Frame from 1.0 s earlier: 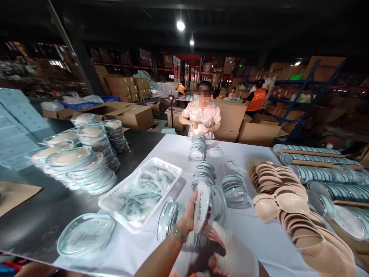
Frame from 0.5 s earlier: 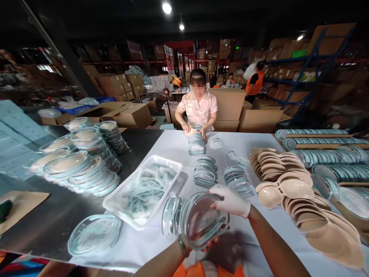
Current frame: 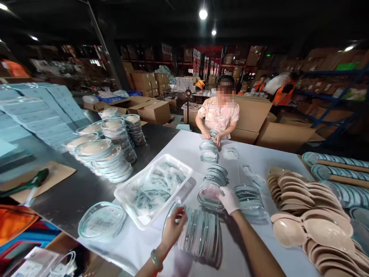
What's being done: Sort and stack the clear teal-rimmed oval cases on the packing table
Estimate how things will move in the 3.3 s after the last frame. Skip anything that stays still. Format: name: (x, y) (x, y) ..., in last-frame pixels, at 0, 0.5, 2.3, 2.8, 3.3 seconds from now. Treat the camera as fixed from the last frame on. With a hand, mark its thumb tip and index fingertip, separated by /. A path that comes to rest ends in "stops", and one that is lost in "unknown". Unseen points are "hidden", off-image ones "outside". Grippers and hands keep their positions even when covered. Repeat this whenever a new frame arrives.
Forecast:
small stack of clear teal-rimmed oval cases: (209, 214) (210, 197) stops
small stack of clear teal-rimmed oval cases: (210, 239) (208, 234) (242, 271) (225, 228) (218, 207)
left hand: (187, 214)/(185, 210) (198, 256)/(202, 216) (224, 223)/(228, 223) unknown

